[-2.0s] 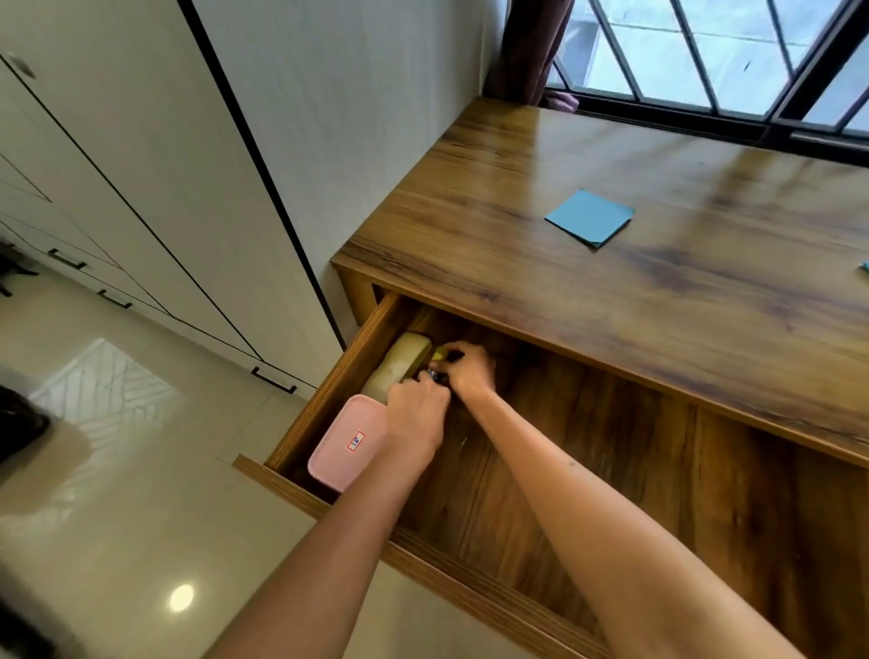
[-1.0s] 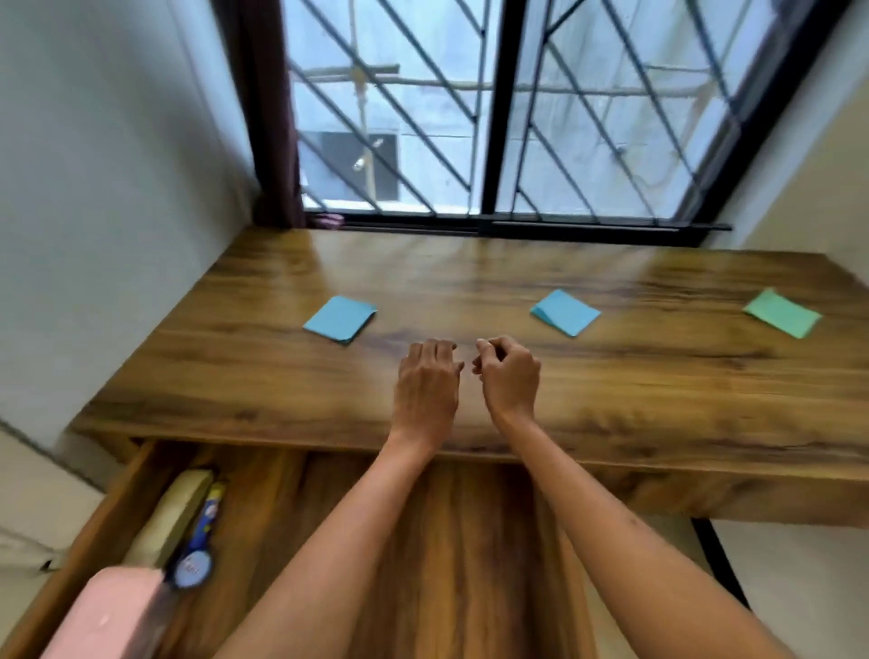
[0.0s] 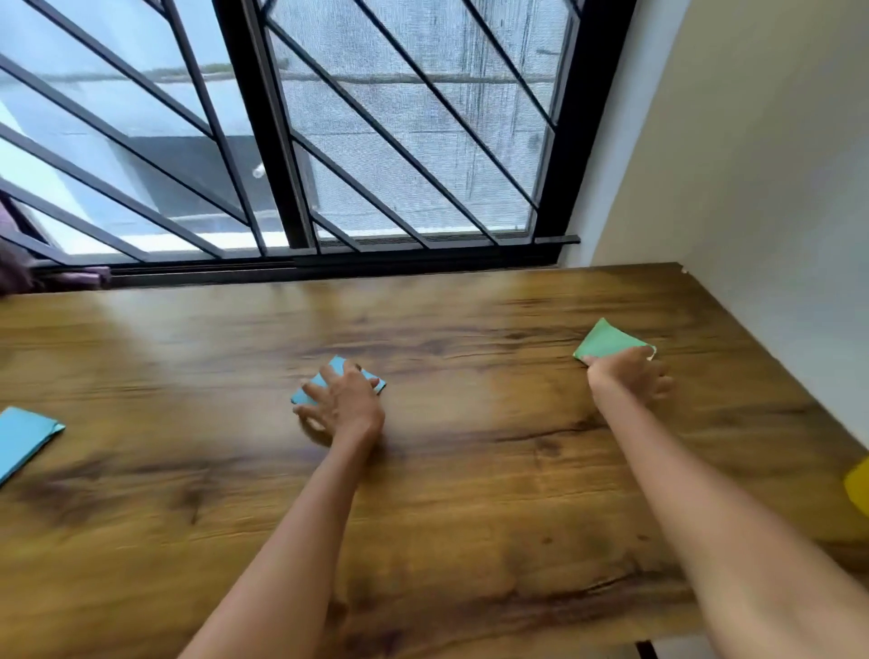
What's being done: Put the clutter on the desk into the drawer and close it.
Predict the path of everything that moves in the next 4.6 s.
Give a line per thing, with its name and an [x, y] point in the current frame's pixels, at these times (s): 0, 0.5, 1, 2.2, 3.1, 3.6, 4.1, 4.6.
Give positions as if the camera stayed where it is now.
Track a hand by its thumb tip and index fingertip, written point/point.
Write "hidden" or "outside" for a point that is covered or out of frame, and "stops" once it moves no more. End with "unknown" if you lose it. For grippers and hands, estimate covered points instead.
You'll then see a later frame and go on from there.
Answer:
light blue sticky note pad: [22, 439] [22, 439] [22, 439] outside outside outside outside outside
blue sticky note pad: [338, 385] [374, 410] [295, 412] outside hidden hidden hidden hidden
green sticky note pad: [611, 345] [596, 332] [314, 377] outside outside hidden hidden hidden
left hand: [367, 381]/[355, 375] [371, 395]/[339, 389] [257, 396]/[270, 389] outside outside outside outside outside
right hand: [588, 358]/[638, 361] [600, 353]/[605, 363] [341, 402]/[336, 398] outside/[37, 402] outside outside outside outside

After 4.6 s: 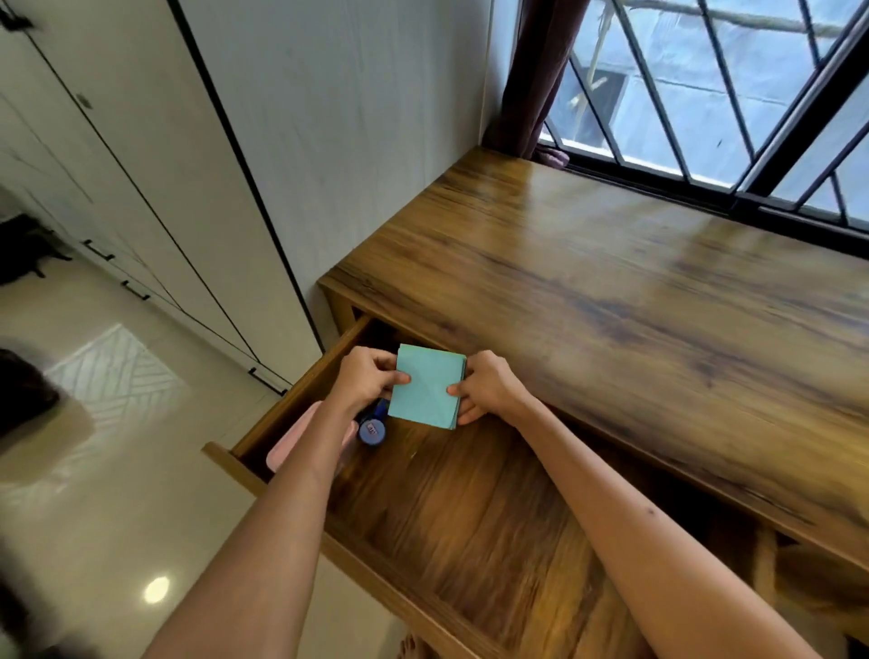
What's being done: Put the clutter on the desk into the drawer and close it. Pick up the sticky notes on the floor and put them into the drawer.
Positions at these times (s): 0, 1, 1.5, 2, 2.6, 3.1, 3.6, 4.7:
wooden desk drawer: [489, 510] [489, 510] [489, 510] [484, 542] [512, 482] [535, 433] [524, 418] [556, 433]
light blue sticky note pad: [428, 386] [380, 501] [357, 494] [357, 494] [357, 494] hidden hidden hidden
left hand: [407, 378]/[405, 364] [371, 512]/[375, 479] [412, 585]/[408, 563] [404, 600]/[434, 556] [472, 467]/[515, 396] [516, 392]/[530, 373] [534, 381]/[527, 400] outside
right hand: [449, 389]/[455, 381] [389, 508]/[404, 510] [438, 531]/[433, 540] [419, 638]/[433, 553] [484, 479]/[552, 408] [567, 447]/[577, 406] [571, 423]/[574, 407] outside

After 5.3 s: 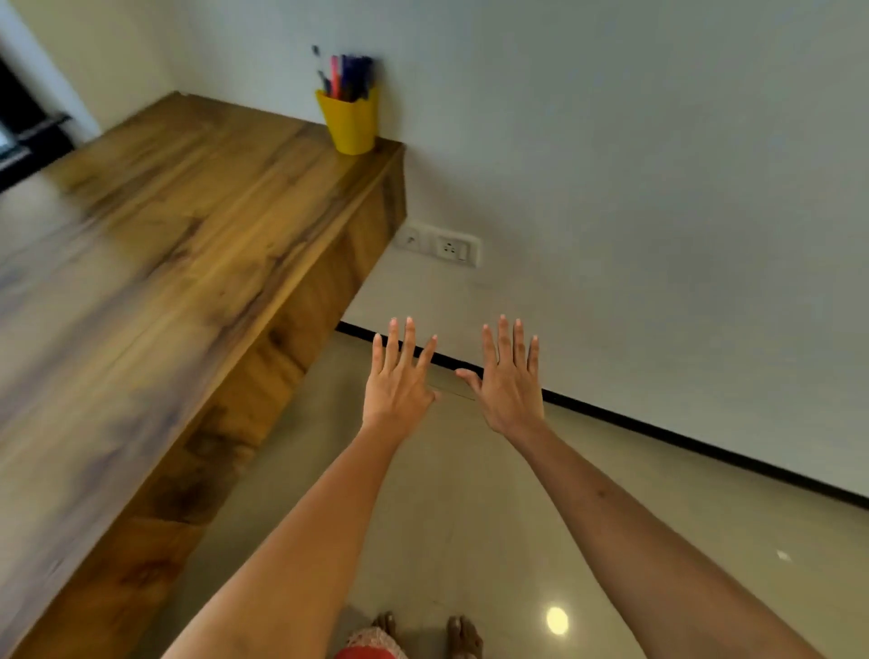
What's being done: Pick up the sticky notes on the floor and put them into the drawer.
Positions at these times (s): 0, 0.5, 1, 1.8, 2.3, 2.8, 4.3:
mint green sticky note pad: hidden [692, 610] [692, 610] [692, 610] [692, 610] [693, 612] outside
left hand: [440, 390]/[432, 330] [558, 409]/[568, 351] [739, 491]/[774, 444] [760, 593]/[805, 574] [711, 603]/[746, 586] [671, 605]/[717, 593] outside
right hand: [461, 368]/[491, 325] [578, 396]/[621, 369] [774, 494]/[827, 500] [772, 614]/[805, 643] [707, 616]/[732, 624] [685, 604]/[707, 633] outside

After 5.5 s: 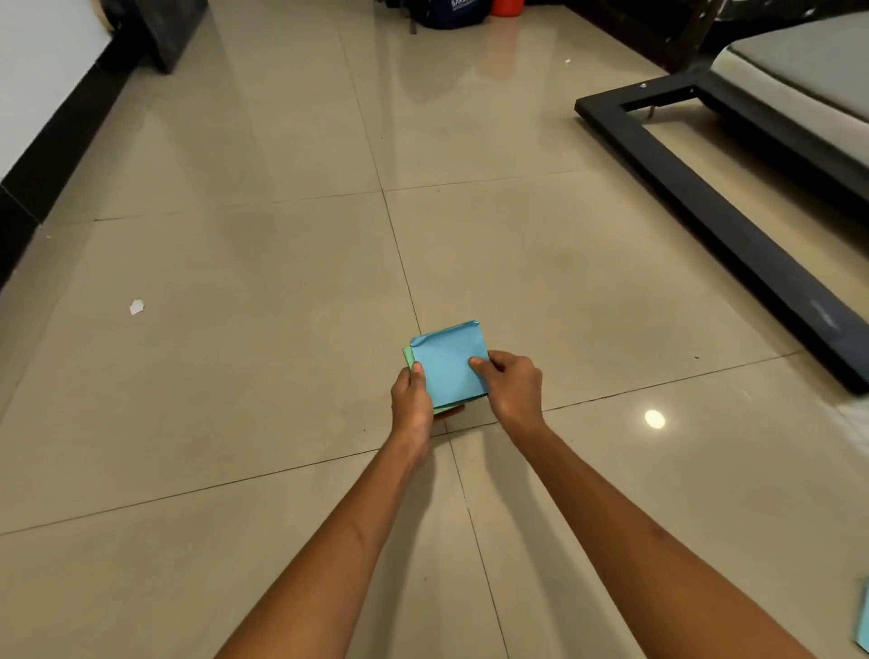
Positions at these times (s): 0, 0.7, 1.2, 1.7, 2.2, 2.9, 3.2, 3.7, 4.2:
mint green sticky note pad: [410, 361] [601, 440] outside outside [864, 615] hidden hidden hidden hidden
blue sticky note pad with curled edge: [449, 364] [583, 390] [836, 539] [820, 534] [796, 534] hidden hidden hidden hidden
turquoise sticky note pad with bent corner: [862, 618] [862, 618] [862, 618] [830, 599] [801, 568] [736, 517] [738, 514] [762, 535] outside
left hand: [418, 363]/[435, 363] [586, 390]/[587, 384] outside [854, 537]/[847, 528] [822, 531]/[819, 530] [803, 531]/[814, 541] [808, 542]/[818, 546] [868, 582]/[859, 567] outside
right hand: [476, 357]/[471, 366] [630, 397]/[642, 379] outside outside outside outside/[865, 608] outside/[868, 611] outside outside

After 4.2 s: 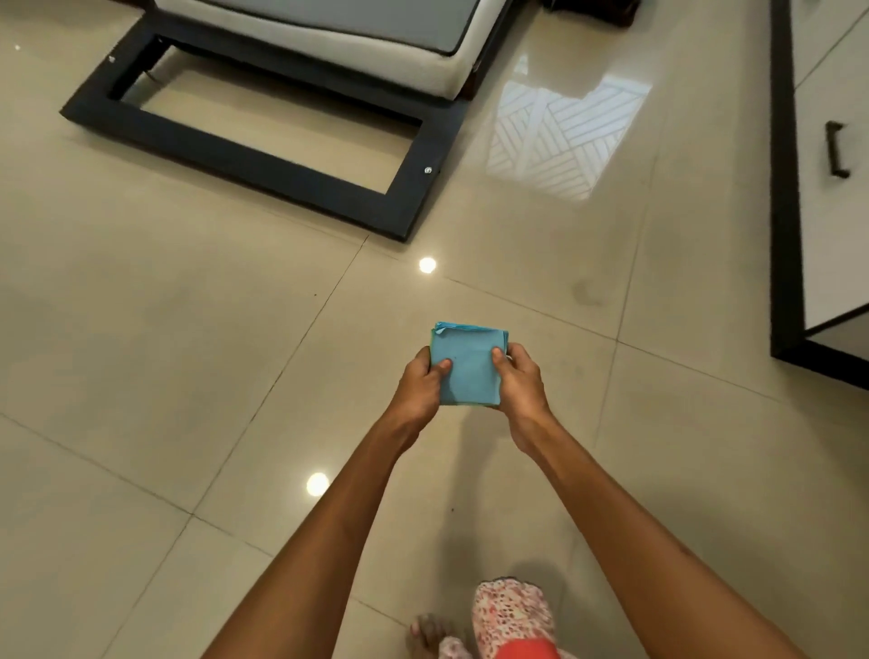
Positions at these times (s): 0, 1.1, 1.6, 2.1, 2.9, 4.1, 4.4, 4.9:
turquoise sticky note pad with bent corner: [468, 364] outside hidden hidden hidden hidden hidden hidden

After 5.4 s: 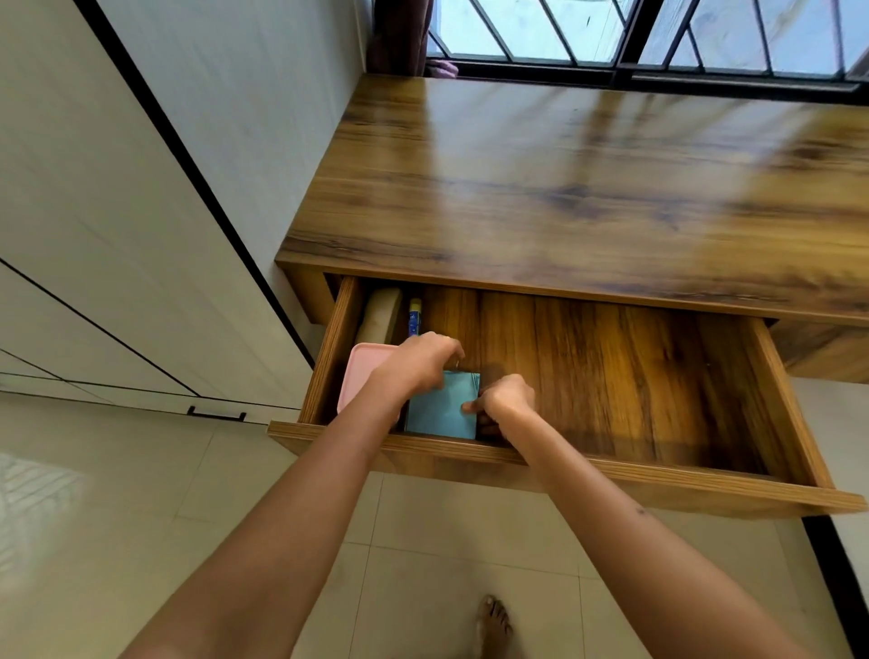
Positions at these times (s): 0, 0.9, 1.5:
wooden desk drawer: [557, 401] [557, 401] [538, 353]
left hand: [436, 382]/[460, 350] [492, 474]/[504, 412] [488, 336]/[514, 254]
right hand: [457, 404]/[477, 403] [532, 480]/[517, 363] [555, 359]/[585, 276]

